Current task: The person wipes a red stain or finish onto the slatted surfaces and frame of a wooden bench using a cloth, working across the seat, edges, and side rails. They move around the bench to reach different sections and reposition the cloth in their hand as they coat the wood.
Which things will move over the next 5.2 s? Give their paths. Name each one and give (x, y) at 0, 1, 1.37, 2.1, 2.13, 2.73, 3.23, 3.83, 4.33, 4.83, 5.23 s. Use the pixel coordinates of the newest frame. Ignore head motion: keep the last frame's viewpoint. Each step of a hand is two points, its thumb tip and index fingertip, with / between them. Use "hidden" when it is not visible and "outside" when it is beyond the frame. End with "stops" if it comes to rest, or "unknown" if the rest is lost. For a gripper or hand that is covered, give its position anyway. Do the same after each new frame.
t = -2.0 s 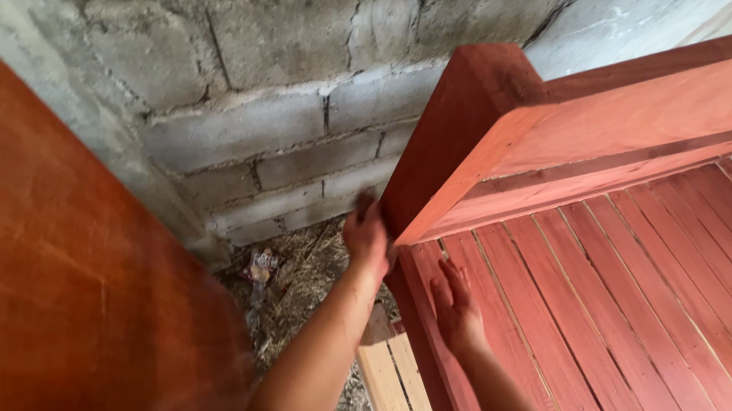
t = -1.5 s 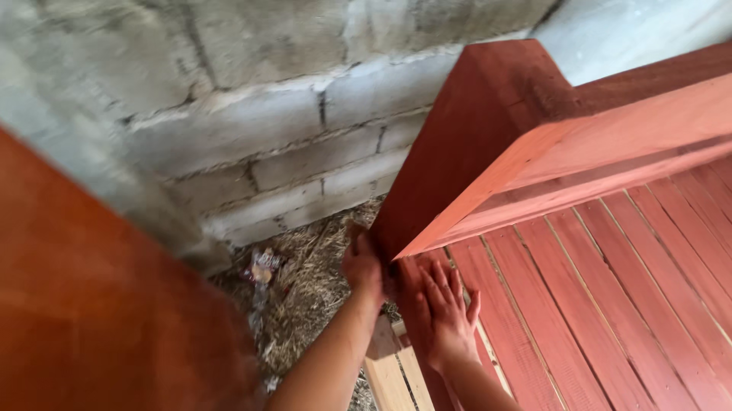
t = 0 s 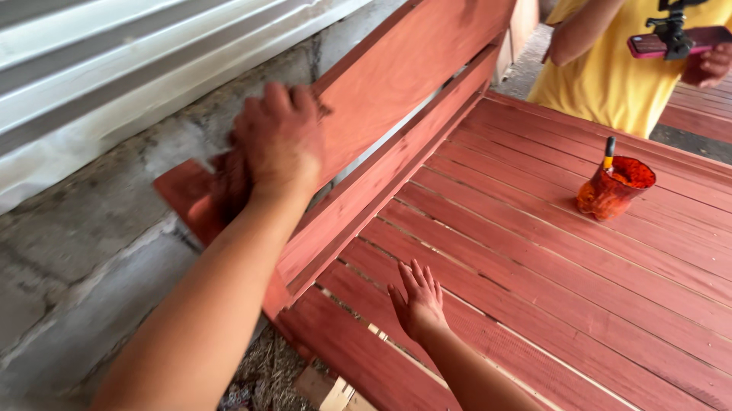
reddish-brown stained cloth: (234, 171) (244, 150) (364, 98) (358, 286) (350, 282) outside outside outside outside outside outside
left hand: (303, 106)/(298, 103) (248, 210)/(285, 170) (402, 141)/(397, 111) (363, 316)/(372, 273) (368, 319)/(374, 275) outside outside outside outside outside outside
right hand: (391, 290)/(403, 264) (406, 311)/(414, 279) (405, 297)/(417, 267) (428, 322)/(435, 288) (433, 326)/(439, 291) outside outside outside outside outside outside

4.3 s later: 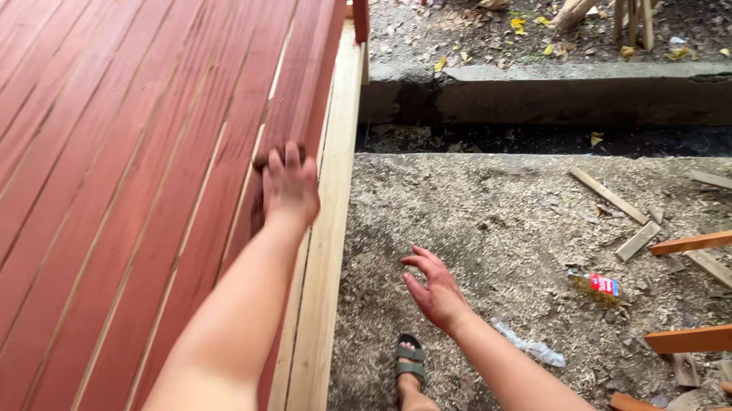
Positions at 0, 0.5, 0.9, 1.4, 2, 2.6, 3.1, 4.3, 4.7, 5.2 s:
reddish-brown stained cloth: (272, 171) (271, 217) outside (239, 381) (282, 185) (341, 51) (310, 126) (261, 142) (260, 144) outside
left hand: (306, 187)/(308, 171) (304, 259)/(299, 229) outside (292, 401)/(282, 363) (307, 203)/(309, 185) (350, 68)/(350, 52) (299, 136)/(297, 121) (263, 165)/(265, 130) (280, 167)/(276, 129) outside
right hand: (404, 277)/(402, 263) (385, 278)/(386, 259) (280, 376)/(276, 345) (316, 328)/(313, 303) (393, 193)/(390, 185) (405, 114)/(408, 109) (329, 47)/(332, 42) (309, 14)/outside (306, 9)/(313, 2) outside

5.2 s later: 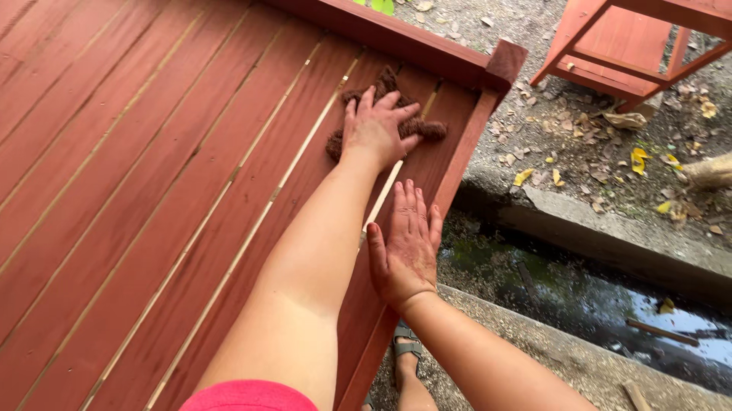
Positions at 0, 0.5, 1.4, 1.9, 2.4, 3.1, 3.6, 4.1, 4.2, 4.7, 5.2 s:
reddish-brown stained cloth: (383, 114) (295, 344) (391, 137) (294, 216) hidden hidden hidden (331, 96) (322, 115) (136, 385) (283, 126)
left hand: (413, 146)/(414, 106) (284, 382)/(305, 344) (383, 180)/(392, 142) (296, 252)/(304, 230) unknown
right hand: (371, 225)/(402, 184) (367, 214)/(402, 174) (341, 224)/(386, 180) (325, 217)/(369, 176) (312, 219)/(345, 176) (312, 221)/(357, 178) (327, 219)/(369, 174) (361, 224)/(389, 179) (364, 219)/(395, 172) (360, 200)/(393, 159) (336, 158)/(342, 117)

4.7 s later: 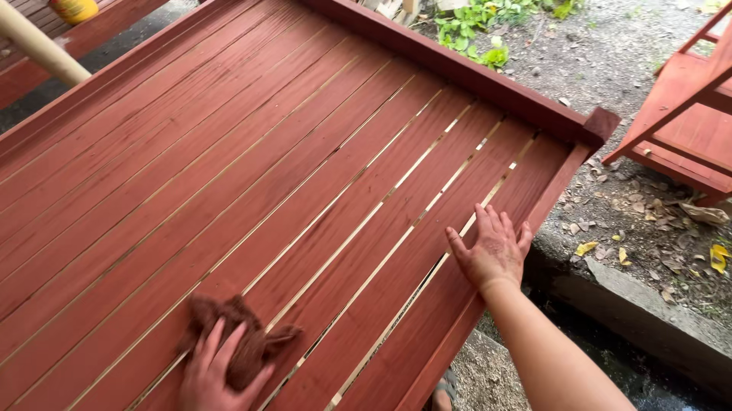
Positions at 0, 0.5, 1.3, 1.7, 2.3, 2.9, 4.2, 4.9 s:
reddish-brown stained cloth: (238, 336) (391, 160) (162, 358) (369, 126) (227, 259) (358, 105) (271, 232) (412, 172)
left hand: (269, 366)/(243, 322) (417, 188)/(399, 156) (214, 338)/(169, 344) (409, 142)/(385, 123) (262, 270)/(235, 258) (390, 121)/(368, 105) (318, 238)/(287, 223) (423, 204)/(413, 177)
right hand: (446, 229)/(479, 202) (430, 192)/(441, 162) (407, 184)/(424, 153) (408, 184)/(424, 153) (408, 184)/(425, 153) (404, 192)/(420, 160) (475, 168)/(479, 138) (483, 164)/(496, 138)

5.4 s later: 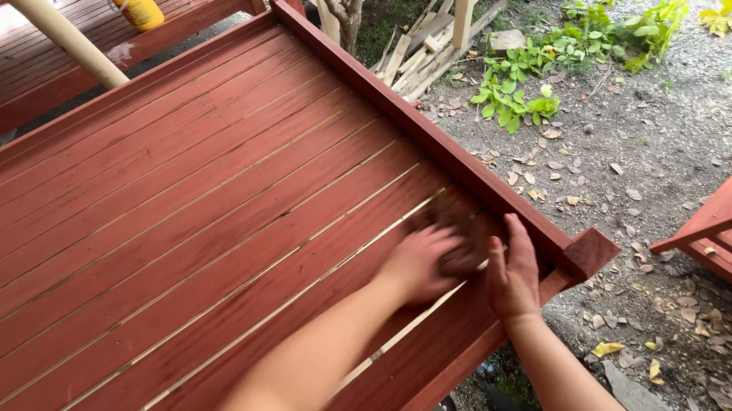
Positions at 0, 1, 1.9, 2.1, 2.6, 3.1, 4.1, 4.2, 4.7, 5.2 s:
reddish-brown stained cloth: (453, 240) (489, 287) (389, 361) (337, 394) (585, 236) (512, 221) (450, 165) (447, 162) (407, 163) (405, 173)
left hand: (452, 286)/(457, 238) (469, 308)/(487, 298) (390, 394)/(383, 346) (350, 366)/(342, 341) (605, 273)/(598, 228) (527, 198)/(526, 183) (460, 140)/(451, 127) (455, 143)/(446, 130) (418, 162)/(387, 137) (414, 170)/(384, 160)
right hand: (493, 240)/(510, 214) (593, 286)/(592, 265) (517, 288)/(540, 270) (509, 296)/(532, 278) (609, 307)/(620, 287) (577, 244)/(580, 227) (484, 186)/(463, 202) (473, 171)/(455, 185) (483, 150)/(460, 161) (473, 113)/(452, 124)

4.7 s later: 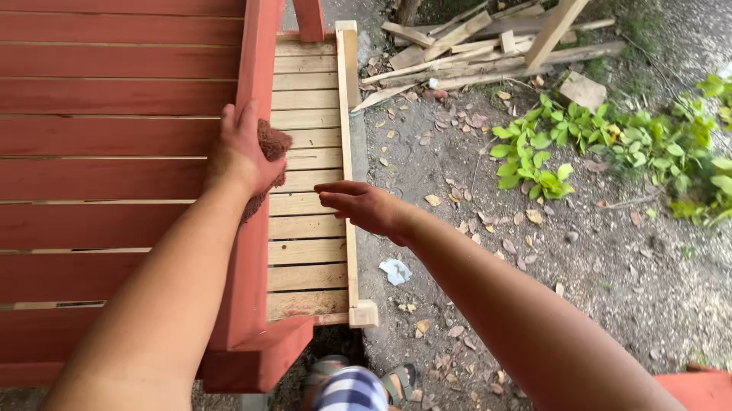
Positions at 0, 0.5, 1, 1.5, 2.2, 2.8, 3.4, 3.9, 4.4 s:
reddish-brown stained cloth: (265, 154) (256, 162) (260, 167) (238, 150) outside (253, 27) (231, 307) (215, 272) outside
left hand: (281, 161)/(260, 114) (272, 166)/(240, 135) (264, 170)/(232, 141) (248, 180)/(222, 132) outside (265, 37)/(229, 6) (240, 347)/(196, 301) (265, 242)/(246, 186) outside
right hand: (323, 197)/(315, 189) (353, 152)/(343, 147) (310, 134)/(302, 135) (290, 113)/(283, 118) (361, 44)/(353, 57) (317, 72)/(309, 77) (263, 166)/(240, 119) (268, 125)/(253, 109) (295, 27)/outside

